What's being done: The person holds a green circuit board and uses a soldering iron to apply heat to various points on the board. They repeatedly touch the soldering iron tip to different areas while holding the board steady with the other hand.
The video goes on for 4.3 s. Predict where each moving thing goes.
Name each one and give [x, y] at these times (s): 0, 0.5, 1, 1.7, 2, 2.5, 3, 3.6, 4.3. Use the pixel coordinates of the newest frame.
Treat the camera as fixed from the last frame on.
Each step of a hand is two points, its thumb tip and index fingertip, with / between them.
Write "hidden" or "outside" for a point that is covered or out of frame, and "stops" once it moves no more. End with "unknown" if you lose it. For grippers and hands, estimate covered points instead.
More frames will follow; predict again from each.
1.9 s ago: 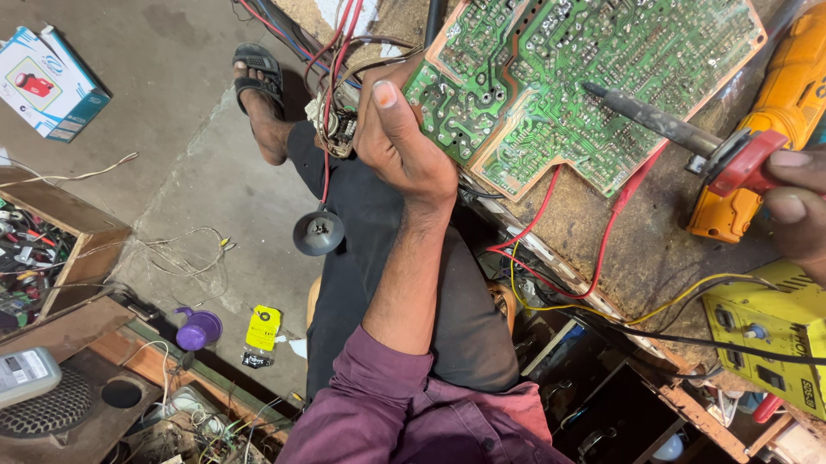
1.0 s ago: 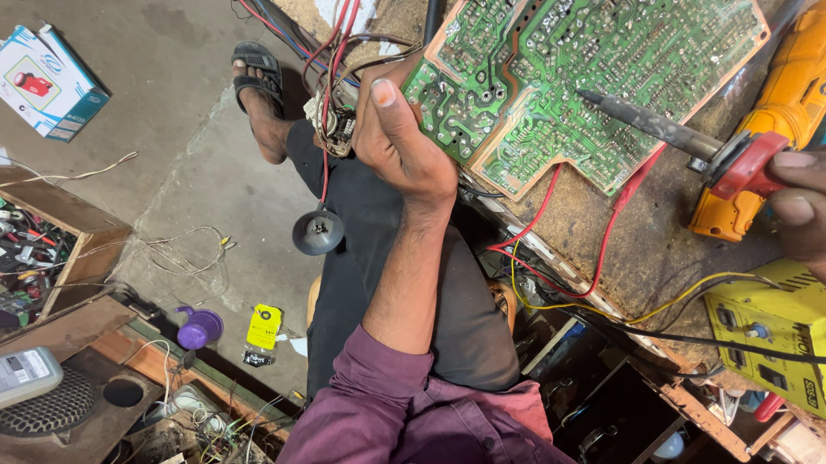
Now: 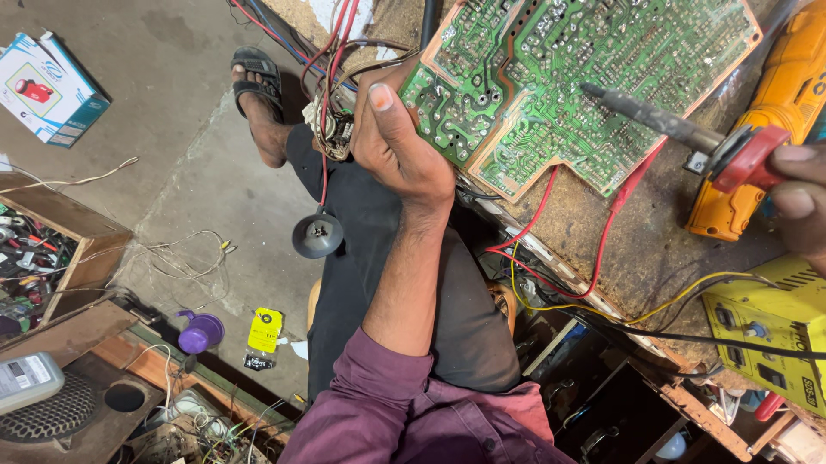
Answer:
red and black soldering iron: [749, 159] [739, 163] [739, 166] [740, 164] [732, 169] [741, 154] stops
right hand: [757, 208]/[771, 183] [760, 209]/[775, 183] [757, 205]/[772, 181] [761, 204]/[773, 182] [763, 202]/[775, 180] [765, 192]/[779, 171] [769, 189]/[781, 171] [774, 188]/[783, 169] [768, 186]/[775, 169]

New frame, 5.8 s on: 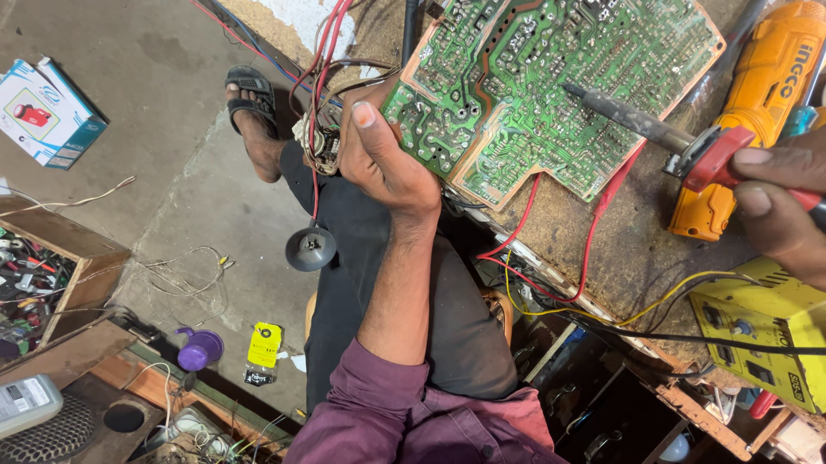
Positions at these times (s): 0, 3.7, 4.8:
red and black soldering iron: [719, 159] [757, 167] [734, 176]
green circuit board: [549, 88] hidden [511, 84]
right hand: [737, 189]/[737, 175] [737, 214]/[747, 180] [717, 216]/[735, 183]

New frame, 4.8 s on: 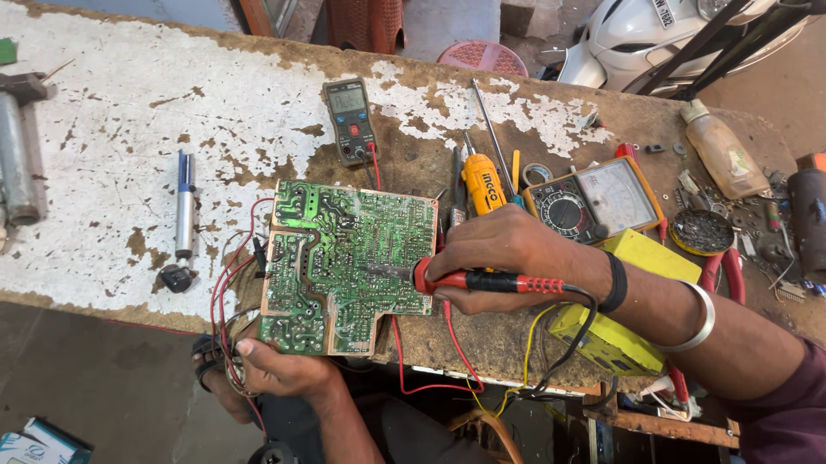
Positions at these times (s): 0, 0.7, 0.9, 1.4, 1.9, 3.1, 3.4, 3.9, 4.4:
red and black soldering iron: [436, 277] [434, 275] [433, 276] [433, 275] [432, 274] [438, 268] [442, 265] [441, 240] [429, 241]
right hand: [447, 299]/[437, 281] [448, 294]/[437, 277] [448, 294]/[438, 277] [447, 294]/[436, 278] [447, 296]/[434, 278] [454, 286]/[439, 268] [454, 279]/[447, 250] [456, 257]/[450, 229] [442, 258]/[433, 230]

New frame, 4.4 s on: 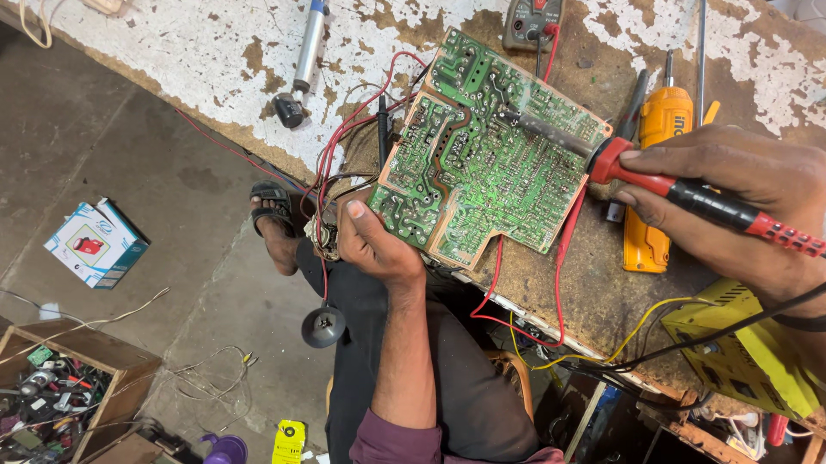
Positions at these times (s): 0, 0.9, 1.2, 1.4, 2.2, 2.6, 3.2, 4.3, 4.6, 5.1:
right hand: [629, 195]/[636, 155] [633, 183]/[638, 147] [635, 184]/[638, 150] [631, 181]/[636, 148] [628, 181]/[634, 147] [624, 177]/[634, 142] [630, 180]/[637, 146] [626, 185]/[634, 150] [625, 181]/[633, 149] [623, 179]/[630, 143]

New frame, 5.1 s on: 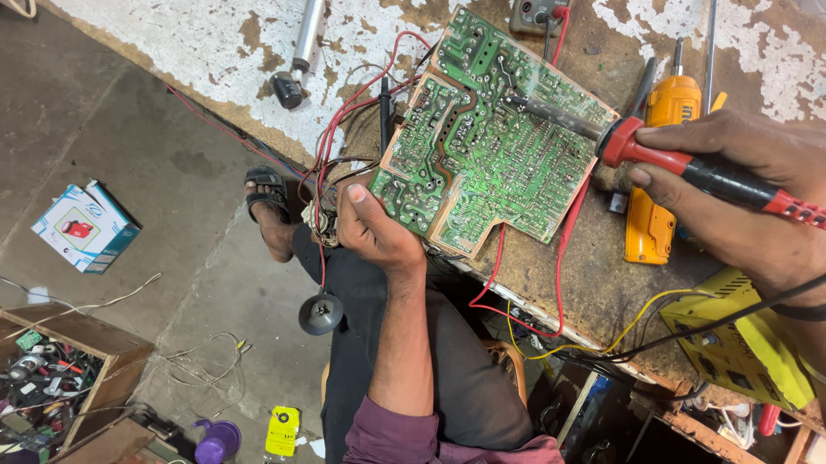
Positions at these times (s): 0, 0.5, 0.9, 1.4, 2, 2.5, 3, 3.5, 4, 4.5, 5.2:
red and black soldering iron: [632, 147] [637, 146] [636, 145] [634, 143] [633, 146] [631, 141] [633, 142] [666, 123] [655, 127] stops
right hand: [635, 171]/[644, 135] [635, 170]/[647, 133] [642, 169]/[651, 133] [638, 165]/[652, 131] [637, 169]/[649, 134] [639, 168]/[652, 131] [638, 170]/[648, 133] [667, 145]/[684, 115] [658, 145]/[677, 116] [651, 152]/[669, 118] [648, 156]/[662, 123]

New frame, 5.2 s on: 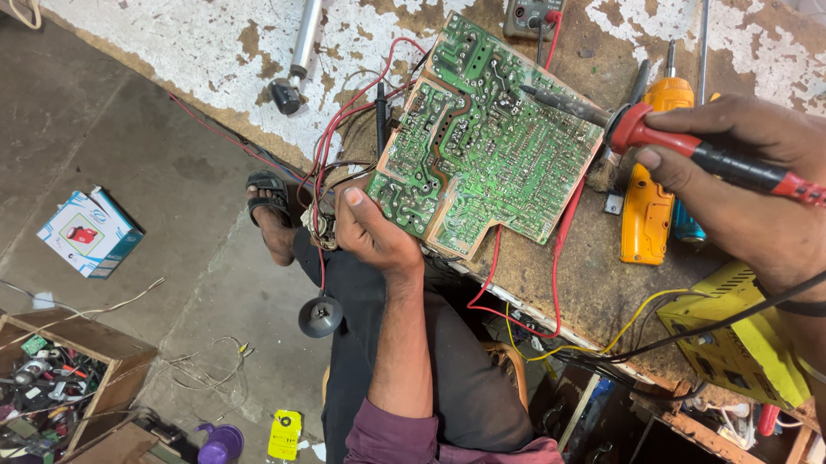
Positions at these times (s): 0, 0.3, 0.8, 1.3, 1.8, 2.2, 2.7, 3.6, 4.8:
green circuit board: [488, 138] [488, 142] [489, 140] [489, 141] [489, 141] [489, 141] [490, 141] [469, 149] [475, 154]
left hand: [350, 192]/[383, 184] [352, 191]/[382, 183] [351, 191]/[383, 182] [350, 191]/[382, 181] [350, 192]/[382, 183] [351, 192]/[381, 183] [351, 192]/[382, 183] [339, 195]/[370, 196] [345, 196]/[382, 187]
right hand: [641, 159]/[654, 126] [640, 162]/[652, 131] [649, 150]/[666, 120] [643, 154]/[660, 122] [653, 146]/[665, 119] [650, 153]/[666, 121] [652, 144]/[670, 114] [643, 148]/[649, 114] [640, 152]/[648, 115]

